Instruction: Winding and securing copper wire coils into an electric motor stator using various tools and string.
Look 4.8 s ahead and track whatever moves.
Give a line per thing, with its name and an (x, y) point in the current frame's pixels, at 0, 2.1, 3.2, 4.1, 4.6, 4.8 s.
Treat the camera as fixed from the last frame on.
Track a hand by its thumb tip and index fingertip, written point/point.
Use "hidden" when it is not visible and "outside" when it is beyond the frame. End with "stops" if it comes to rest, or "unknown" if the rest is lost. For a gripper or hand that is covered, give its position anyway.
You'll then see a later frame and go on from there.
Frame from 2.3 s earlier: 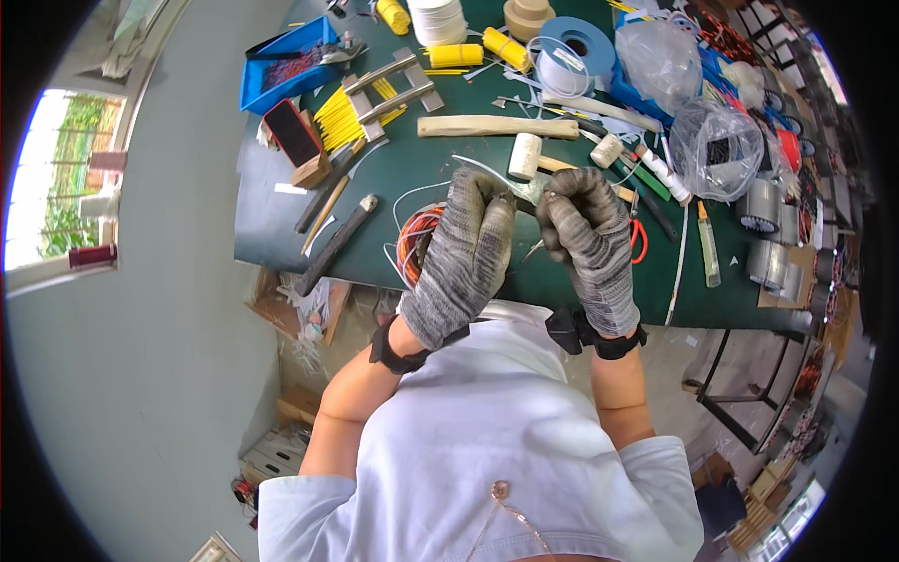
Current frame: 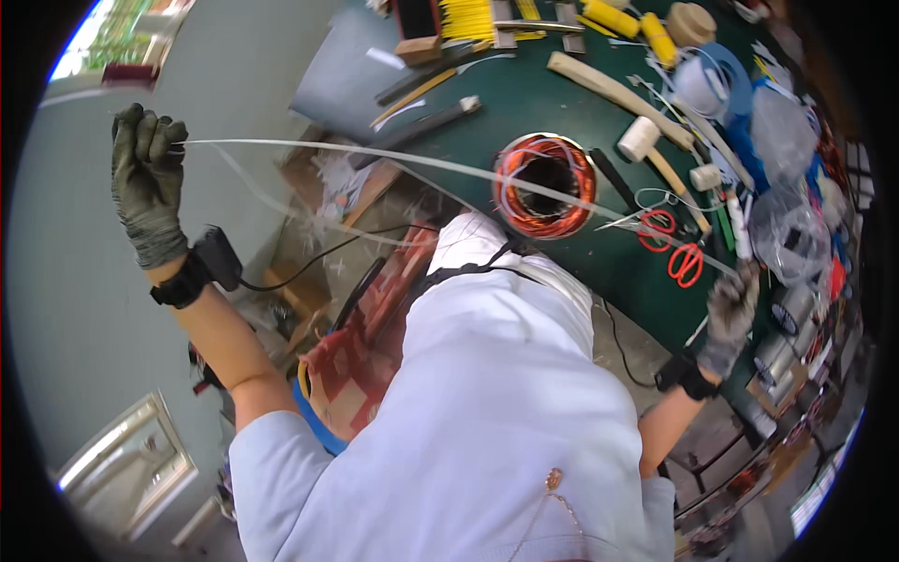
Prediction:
white lacing string: (457, 167) (472, 265) (409, 266) (448, 255) (479, 272) (479, 270)
left hand: (113, 137)/(129, 114) (271, 167)/(278, 162) (427, 315)/(433, 311) (382, 342)/(407, 339) (339, 316)/(362, 319) (335, 279)/(359, 280)
right hand: (754, 280)/(751, 259) (629, 349)/(628, 339) (557, 302)/(552, 301) (522, 356)/(515, 355) (483, 385)/(481, 381) (535, 376)/(534, 373)

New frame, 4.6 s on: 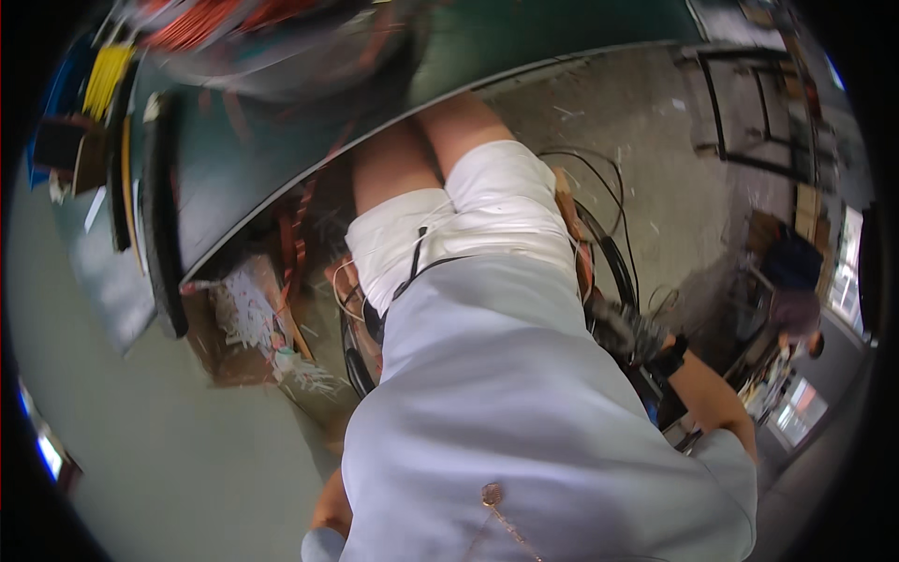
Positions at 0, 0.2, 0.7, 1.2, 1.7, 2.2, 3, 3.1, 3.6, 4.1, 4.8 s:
white lacing string: (442, 225) (439, 223) (362, 297) (569, 249) (495, 83) (493, 160) (394, 184) (396, 183) (392, 173) (416, 161) (397, 155)
left hand: (395, 434)/(414, 412) (345, 414)/(359, 390) (290, 352)/(294, 340) (286, 312)/(294, 291) (450, 218)/(443, 186) (426, 221)/(451, 238) (375, 217)/(408, 221) (379, 216)/(413, 221) (405, 192)/(411, 175) (404, 197)/(403, 184) (403, 170)/(408, 174)
right hand: (596, 311)/(589, 310) (627, 235)/(622, 233) (563, 242)/(560, 239) (639, 318)/(638, 307) (582, 58)/(553, 55) (594, 63)/(582, 61) (436, 201)/(416, 181) (435, 202)/(413, 178) (428, 193)/(433, 178) (442, 168)/(446, 156) (429, 200)/(430, 174)

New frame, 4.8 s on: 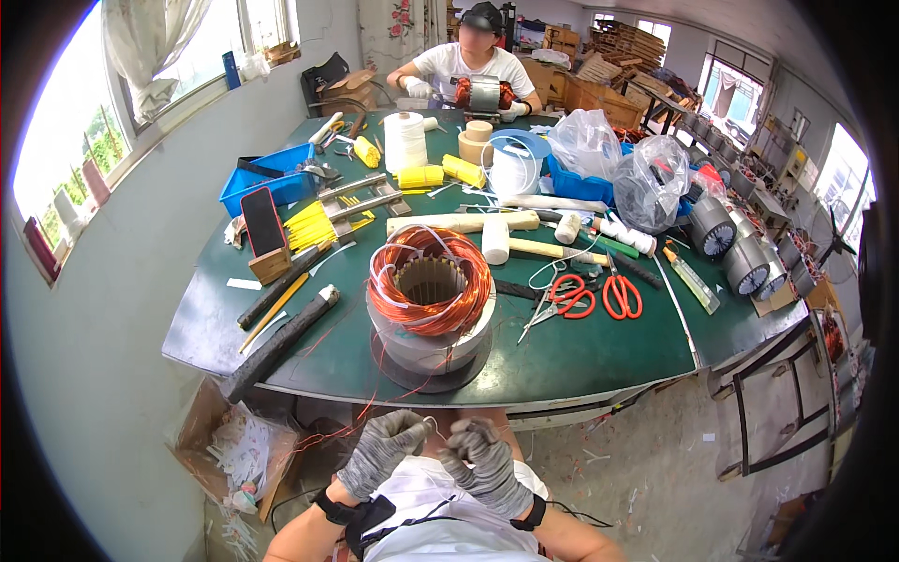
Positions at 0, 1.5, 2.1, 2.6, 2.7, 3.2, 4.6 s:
white lacing string: (431, 423) (429, 437) (448, 441) (456, 447) (460, 435) (478, 415) hidden
left hand: (430, 431)/(431, 437) (430, 446)/(426, 434) (445, 442)/(449, 432) (448, 443)/(446, 438) (450, 434)/(448, 425) (469, 434)/(470, 420) (405, 438)/(404, 440)
right hand: (436, 458)/(444, 443) (433, 457)/(428, 436) (461, 438)/(458, 434) (464, 448)/(464, 435) (474, 435)/(470, 427) (489, 424)/(482, 421) (586, 236)/(591, 223)

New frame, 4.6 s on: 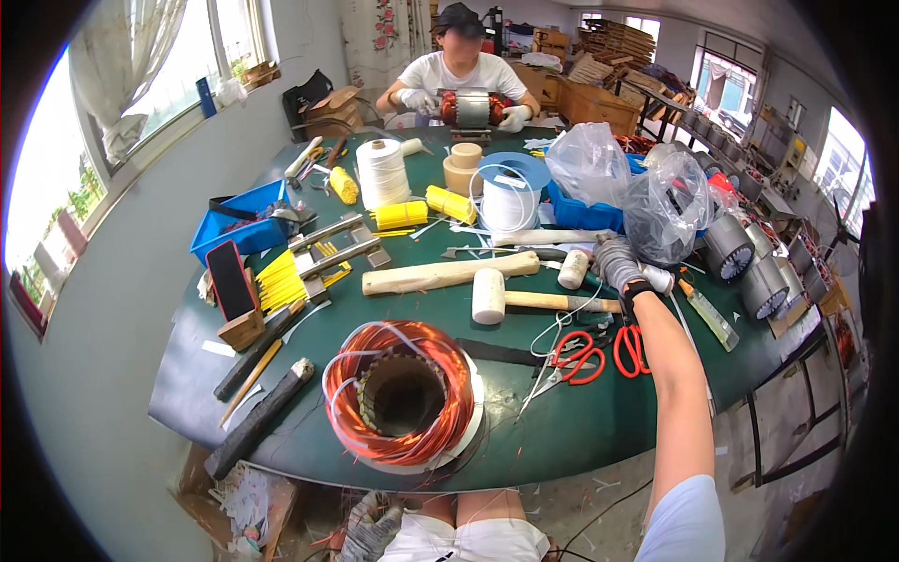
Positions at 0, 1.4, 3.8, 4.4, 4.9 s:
white lacing string: hidden (383, 492) (216, 523) (455, 553) (446, 475)
small red thread snips: hidden (391, 490) (610, 368) (601, 350) (601, 350)
left hand: (397, 510)/(396, 512) (378, 501)/(379, 489) (172, 511)/(171, 499) (457, 556)/(459, 512) (430, 485)/(413, 446)
right hand: (581, 260)/(586, 244) (398, 480)/(390, 490) (588, 381)/(599, 360) (476, 545)/(473, 533) (508, 406)/(491, 376)

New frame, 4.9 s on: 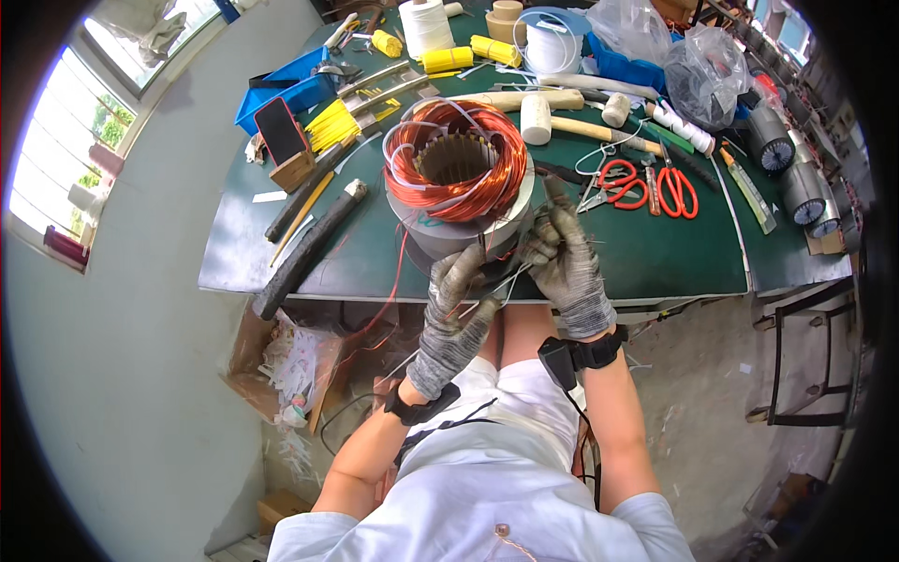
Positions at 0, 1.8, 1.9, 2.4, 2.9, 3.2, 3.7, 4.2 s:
white lacing string: (499, 285) (555, 335) (527, 300) (579, 312) (486, 345) (464, 325) (466, 237) (586, 236)
left hand: (481, 299)/(469, 246) (365, 170)/(355, 113) (358, 161)/(344, 103) (141, 316)/(122, 297) (438, 209)/(439, 166) (437, 178)/(452, 167) (434, 158)/(447, 116) (610, 466)/(633, 460)
right hand: (563, 216)/(548, 188) (592, 273)/(595, 245) (546, 222)/(562, 172) (586, 246)/(593, 217) (490, 281)/(496, 273) (488, 229)/(483, 204) (479, 310)/(506, 237) (707, 348)/(711, 333)

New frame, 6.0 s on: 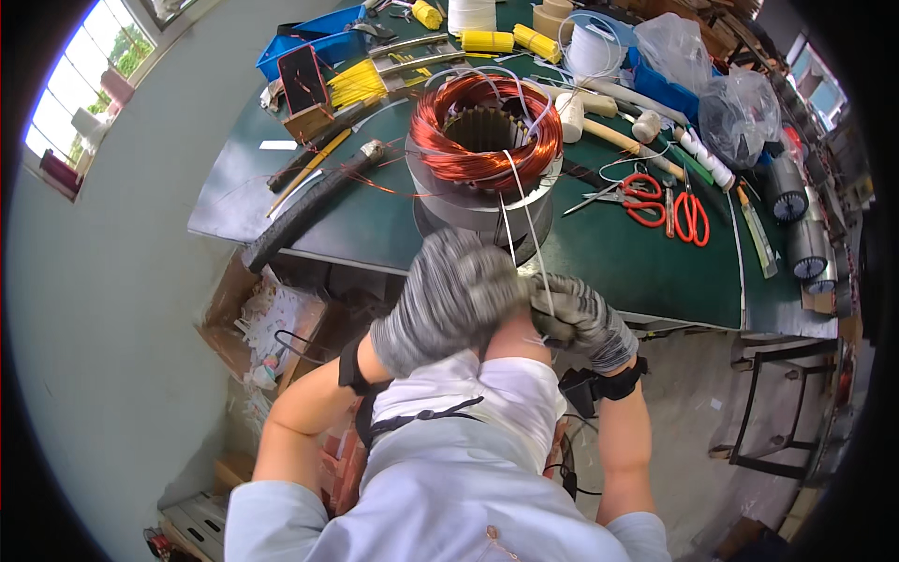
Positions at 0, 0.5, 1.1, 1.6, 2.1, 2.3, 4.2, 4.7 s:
white lacing string: (531, 232) (531, 217) (534, 238) (554, 273) (561, 236) (545, 234) (543, 217) (488, 178)
left hand: (511, 303)/(528, 282) (518, 228)/(525, 225) (531, 311)/(537, 281) (482, 199)/(488, 192) (480, 162)/(487, 154) (491, 183)/(494, 159) (469, 170)/(476, 146) (484, 153)/(493, 155)
right hand: (542, 293)/(516, 285) (547, 234)/(554, 211) (552, 295)/(548, 283) (594, 376)/(597, 365) (523, 192)/(516, 164) (523, 203)/(512, 177) (601, 248)/(616, 213) (511, 190)/(525, 136)

